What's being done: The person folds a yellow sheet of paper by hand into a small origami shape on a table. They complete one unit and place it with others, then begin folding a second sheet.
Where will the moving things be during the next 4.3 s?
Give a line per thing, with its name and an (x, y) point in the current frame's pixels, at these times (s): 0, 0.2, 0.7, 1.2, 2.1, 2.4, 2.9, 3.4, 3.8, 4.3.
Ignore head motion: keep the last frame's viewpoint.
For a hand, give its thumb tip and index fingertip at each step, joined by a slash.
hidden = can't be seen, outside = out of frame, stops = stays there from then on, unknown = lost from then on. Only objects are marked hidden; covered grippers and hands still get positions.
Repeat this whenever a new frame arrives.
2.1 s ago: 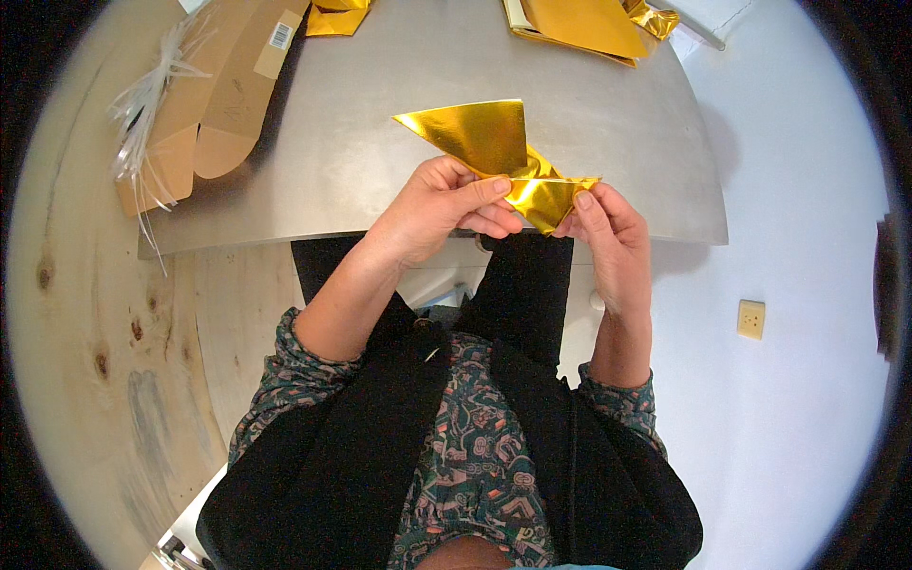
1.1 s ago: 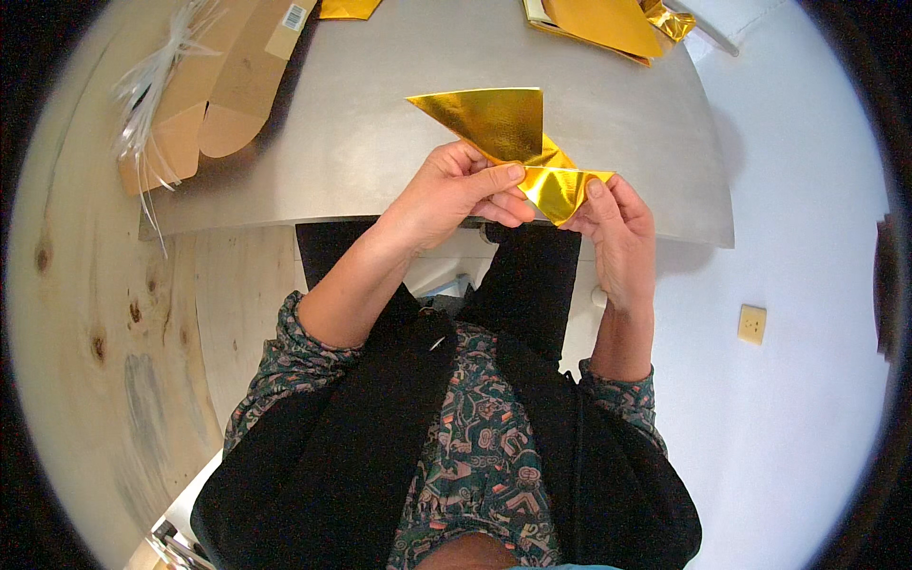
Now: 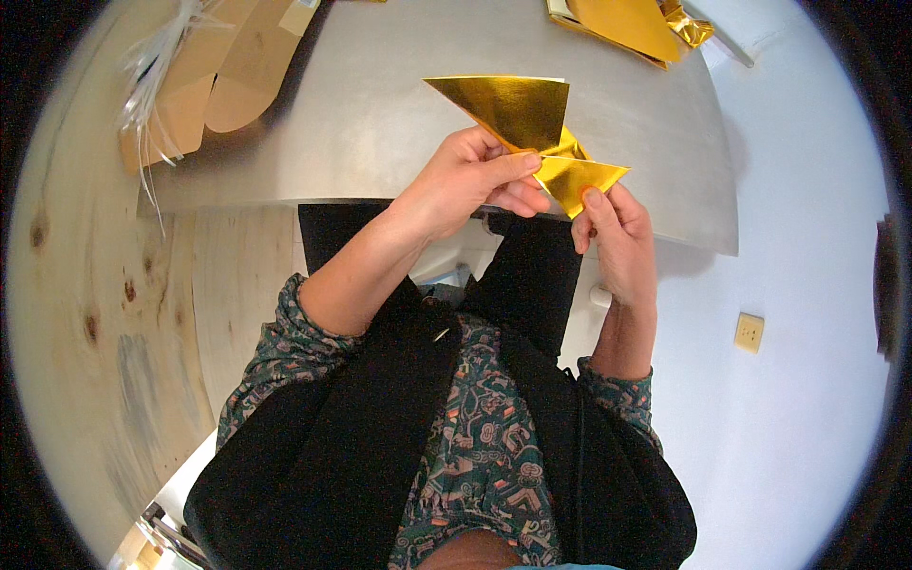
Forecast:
gold foil origami paper: (544, 140) (545, 136) (526, 124) (529, 134) (525, 112) (518, 122) (523, 112) (511, 138) (498, 208) (490, 193)
left hand: (534, 151)/(543, 152) (534, 151)/(541, 151) (518, 140)/(526, 142) (526, 157)/(531, 166) (495, 131)/(509, 161) (489, 136)/(505, 167) (498, 167)/(501, 163) (474, 172)/(474, 167) (472, 211)/(475, 197) (474, 180)/(473, 175)
right hand: (583, 187)/(573, 200) (578, 189)/(570, 205) (560, 185)/(551, 205) (565, 195)/(578, 166) (571, 170)/(582, 175) (537, 190)/(545, 178) (518, 182)/(526, 178) (581, 177)/(586, 150) (519, 202)/(515, 184) (521, 189)/(524, 172)

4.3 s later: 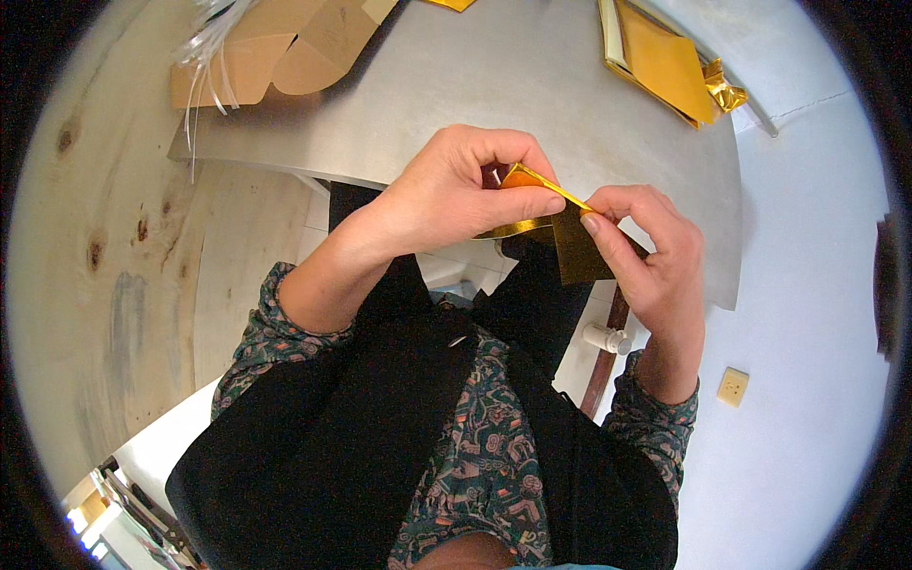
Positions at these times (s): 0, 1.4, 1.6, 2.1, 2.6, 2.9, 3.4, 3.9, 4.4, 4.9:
gold foil origami paper: (563, 221) (560, 235) (565, 228) (567, 228) (567, 223) (554, 234) (556, 242) (591, 146) (574, 99) (579, 166)
left hand: (555, 206)/(551, 202) (554, 197)/(537, 211) (546, 197)/(516, 217) (546, 195)/(519, 206) (514, 167)/(514, 193) (553, 205)/(537, 201) (542, 214)/(534, 210) (562, 174)/(562, 168) (561, 136)/(569, 152) (558, 170)/(541, 185)
right hand: (588, 223)/(595, 210) (576, 220)/(575, 213) (581, 219)/(581, 213) (581, 215)/(580, 213) (585, 211)/(583, 211) (564, 212)/(564, 211) (572, 224)/(572, 225) (606, 171)/(614, 167) (579, 186)/(582, 146) (599, 189)/(597, 154)

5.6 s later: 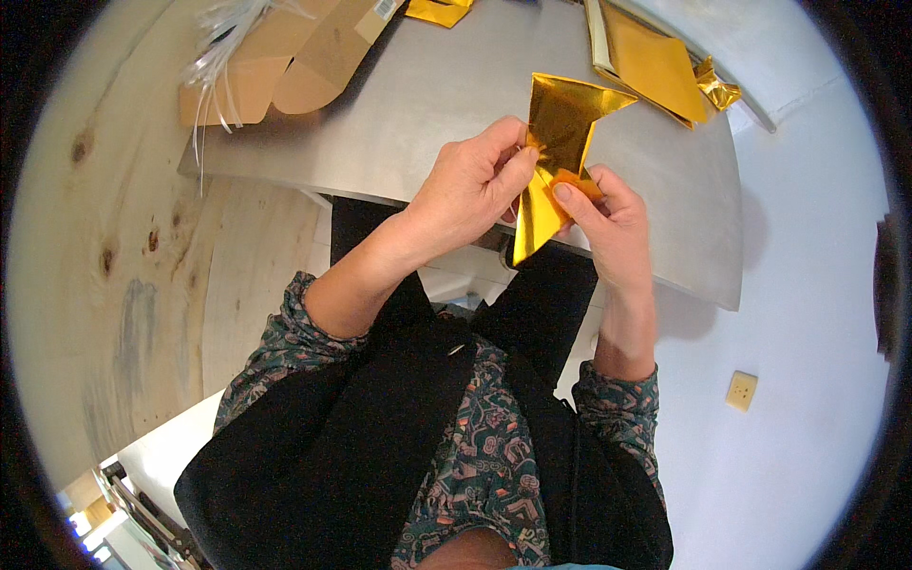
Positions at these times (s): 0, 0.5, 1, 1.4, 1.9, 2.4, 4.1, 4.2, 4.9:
gold foil origami paper: (556, 164) (548, 153) (572, 151) (571, 137) (552, 161) (536, 161) (535, 159) (536, 159) (543, 166)
left hand: (535, 155)/(527, 163) (524, 146)/(525, 150) (527, 173)/(541, 150) (538, 197)/(532, 193) (542, 179)/(527, 179) (531, 184)/(538, 172) (523, 171)/(534, 178) (524, 173)/(533, 178) (517, 168)/(537, 170)
right hand: (557, 188)/(555, 185) (565, 212)/(564, 176) (575, 212)/(574, 190) (576, 209)/(573, 192) (576, 205)/(564, 194) (585, 192)/(581, 165) (545, 196)/(558, 178) (545, 197)/(559, 182) (550, 193)/(561, 196)

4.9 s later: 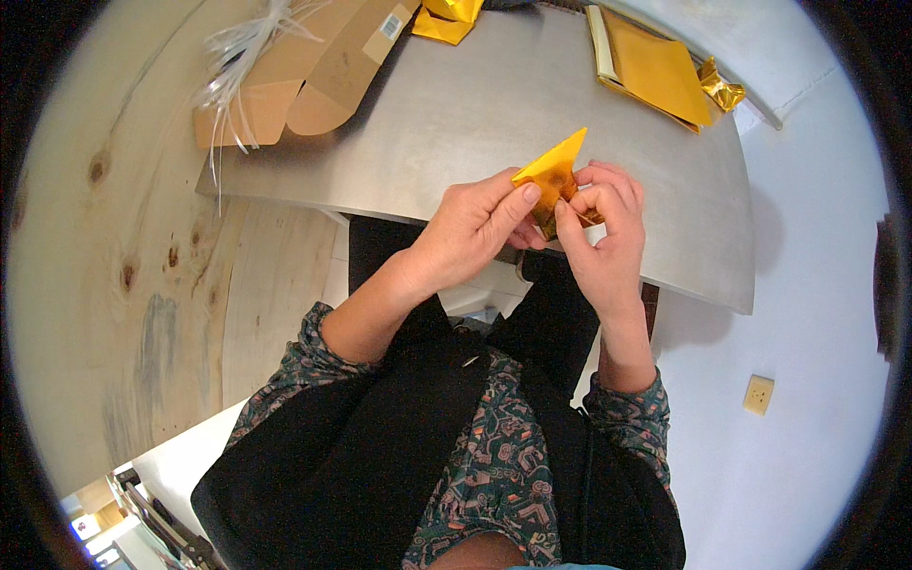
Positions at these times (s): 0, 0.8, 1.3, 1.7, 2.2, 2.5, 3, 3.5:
gold foil origami paper: (553, 182) (504, 157) (484, 122) (485, 80) (454, 68) (446, 63) (417, 62) (417, 62)
brown cardboard box with hinged lid: (306, 63) (306, 63) (306, 63) (306, 63) (311, 57) (300, 35) (294, 28) (279, 26)
left hand: (528, 184)/(548, 185) (474, 146)/(504, 169) (448, 129)/(486, 136) (316, 150)/(319, 89) (332, 143)/(345, 89) (270, 78)/(273, 23) (242, 50)/(247, 12) (231, 36)/outside
right hand: (561, 207)/(573, 210) (545, 182)/(551, 131) (533, 142)/(529, 133) (523, 91)/(515, 90) (488, 70)/(487, 76) (477, 70)/(487, 67) (368, 33)/(365, 14) (344, 69)/(343, 43)

